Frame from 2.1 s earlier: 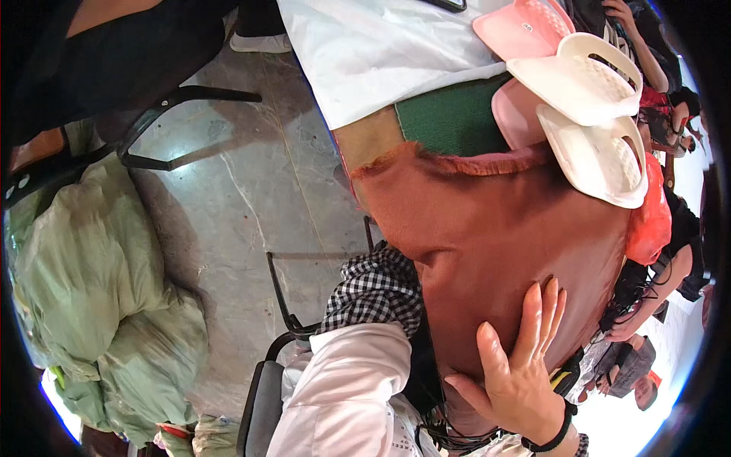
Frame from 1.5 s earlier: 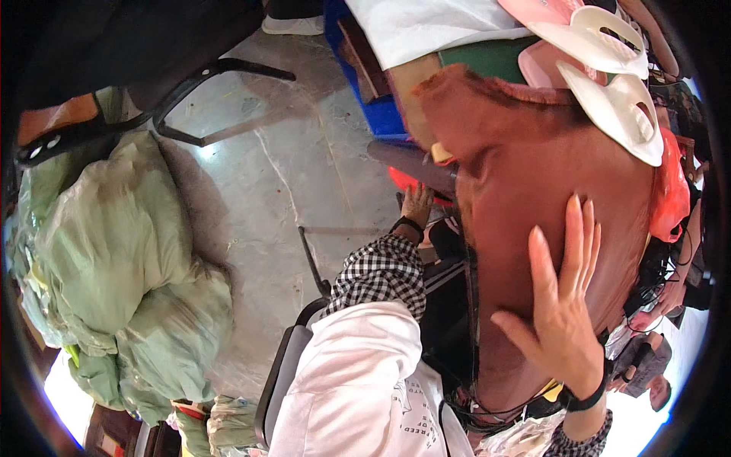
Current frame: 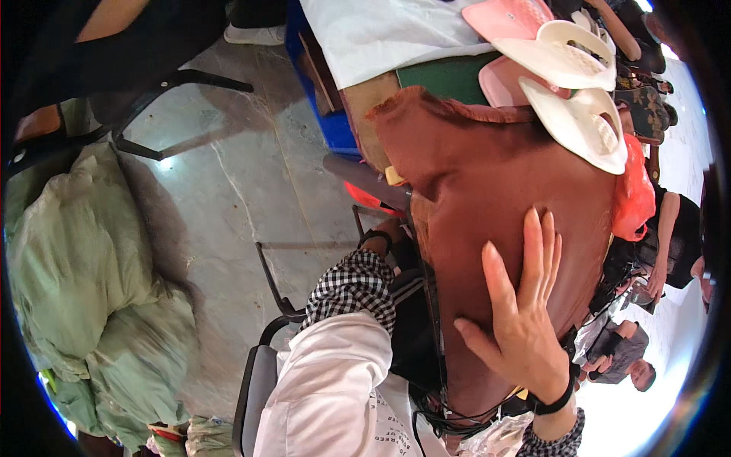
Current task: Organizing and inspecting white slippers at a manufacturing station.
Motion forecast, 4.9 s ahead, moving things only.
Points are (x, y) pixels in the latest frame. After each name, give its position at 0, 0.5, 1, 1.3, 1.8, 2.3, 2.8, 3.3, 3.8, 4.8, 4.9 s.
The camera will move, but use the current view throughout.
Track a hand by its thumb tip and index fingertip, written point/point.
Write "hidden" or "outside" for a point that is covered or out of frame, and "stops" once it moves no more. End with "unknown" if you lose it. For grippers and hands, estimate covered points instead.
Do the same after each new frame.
right hand: (472, 323)/(484, 243) (473, 327)/(482, 256) (475, 303)/(490, 226) (447, 290)/(469, 217) (429, 265)/(459, 188) (472, 235)/(487, 175) (489, 247)/(496, 188) (469, 245)/(484, 184) (454, 239)/(463, 173) (512, 451)/(518, 439) (502, 445)/(508, 434)

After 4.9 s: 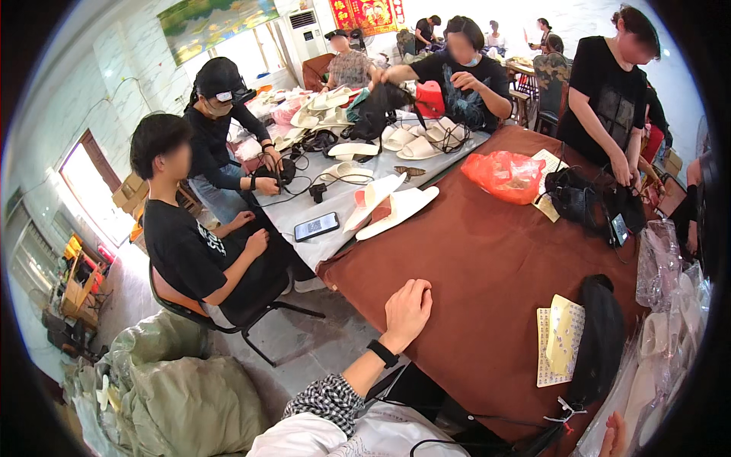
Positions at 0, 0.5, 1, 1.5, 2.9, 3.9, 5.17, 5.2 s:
black mesh pouch: (597, 339) (597, 339) (597, 339) (597, 339) (603, 325) (610, 336) (606, 349) (606, 349)
left hand: (427, 291)/(427, 288) (408, 282)/(411, 279) (407, 286)/(408, 282) (421, 286)/(424, 280) (524, 407)/(544, 375) (521, 388)/(542, 361) (510, 391)/(533, 372) (510, 391)/(533, 372)
right hand: (608, 431)/(612, 416) (558, 435)/(584, 412) (563, 432)/(574, 421) (583, 427)/(587, 417) (582, 360)/(606, 345) (617, 343)/(622, 345) (644, 388)/(648, 381) (643, 388)/(646, 382)

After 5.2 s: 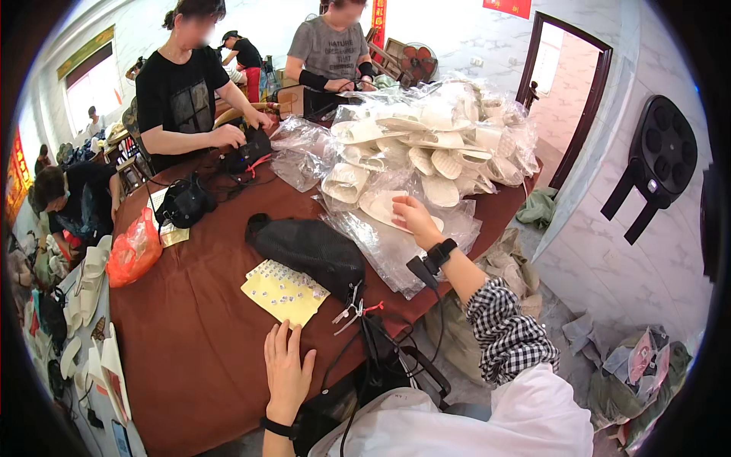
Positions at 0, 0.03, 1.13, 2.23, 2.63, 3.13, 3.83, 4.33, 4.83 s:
clear plastic bag: hidden hidden hidden (238, 178) (261, 232) (313, 248) (304, 279) (289, 310) (301, 305)
left hand: (311, 353)/(298, 328) (311, 353)/(298, 328) (310, 355)/(301, 333) (311, 352)/(302, 332) (245, 358)/(276, 331) (316, 338)/(283, 321) (298, 379)/(266, 345) (273, 413)/(272, 378) (261, 412)/(262, 378)
right hand: (389, 204)/(387, 197) (390, 205)/(388, 199) (395, 164)/(401, 149) (313, 89)/(271, 104) (376, 208)/(350, 204) (410, 238)/(401, 215) (412, 276)/(411, 274) (340, 228)/(327, 238) (360, 187)/(349, 185)

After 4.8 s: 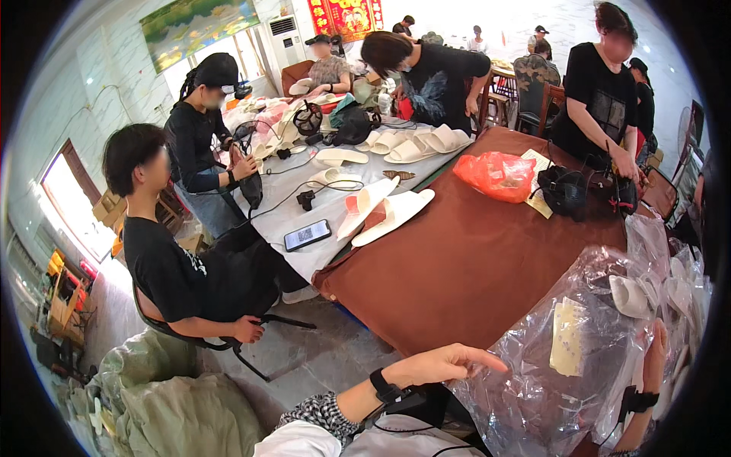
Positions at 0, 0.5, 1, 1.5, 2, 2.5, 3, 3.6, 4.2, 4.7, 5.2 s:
clear plastic bag: (562, 360) (569, 365) (579, 358) (584, 374) (644, 358) (641, 379) (640, 380) (645, 391) (639, 391) (630, 396) (630, 396)
left hand: (466, 379)/(501, 367) (485, 385)/(511, 361) (491, 397)/(510, 354) (504, 395)/(517, 361) (586, 409)/(619, 371) (596, 420)/(618, 390) (590, 419)/(611, 389) (606, 412)/(632, 387) (597, 402)/(620, 383) (593, 411)/(614, 387) (573, 436)/(594, 412)
right hand: (653, 336)/(651, 325) (671, 325)/(675, 306) (602, 412)/(627, 383) (606, 420)/(625, 390) unknown

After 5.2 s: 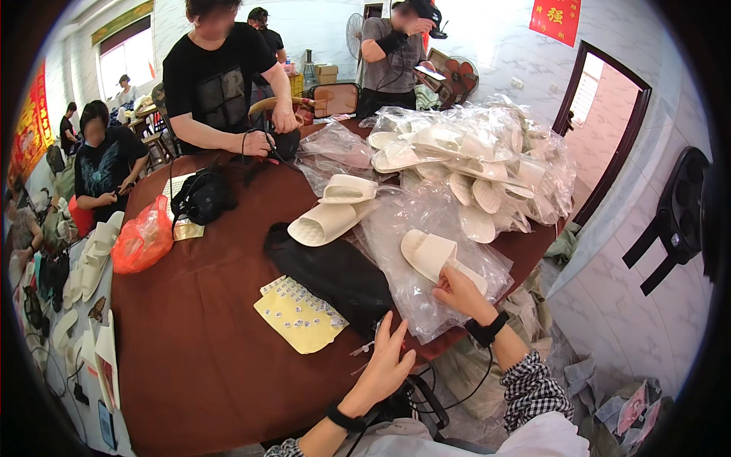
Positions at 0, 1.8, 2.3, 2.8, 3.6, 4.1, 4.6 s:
right hand: (436, 290)/(441, 280) (423, 311)/(428, 291) unknown

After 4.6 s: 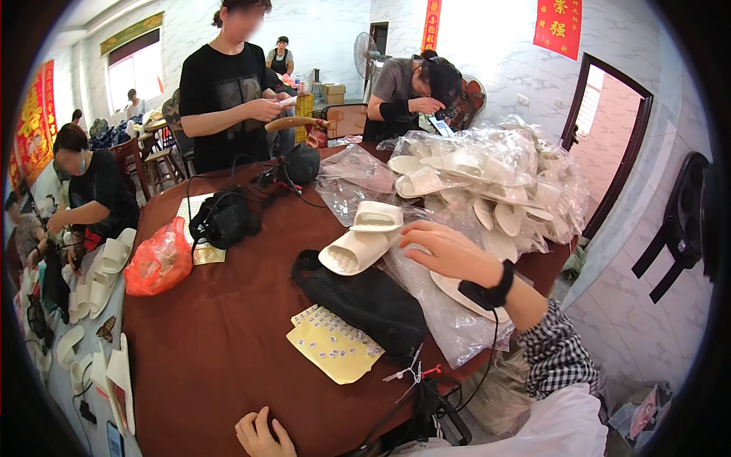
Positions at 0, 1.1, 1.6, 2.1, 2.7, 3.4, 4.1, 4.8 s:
white slipper: (378, 217) (376, 215) (365, 217) (266, 295) (230, 354) (224, 391) (229, 451) (230, 443)
white slipper: (358, 249) (358, 248) (342, 250) (236, 356) (236, 398) (241, 405) (272, 395) (272, 402)
left hand: (275, 422)/(267, 410) (276, 422)/(268, 410) (277, 422)/(269, 411) (275, 424)/(229, 410) (256, 428)/(227, 414) (264, 423)/(229, 409) (232, 436)/(211, 415) (242, 455)/(200, 433)
right hand: (410, 257)/(406, 247) (383, 249)/(385, 236) (368, 248)/(370, 243) (279, 353)/(279, 344) (268, 378)/(249, 356) (263, 382)/(242, 365) outside (310, 437)/(283, 419)

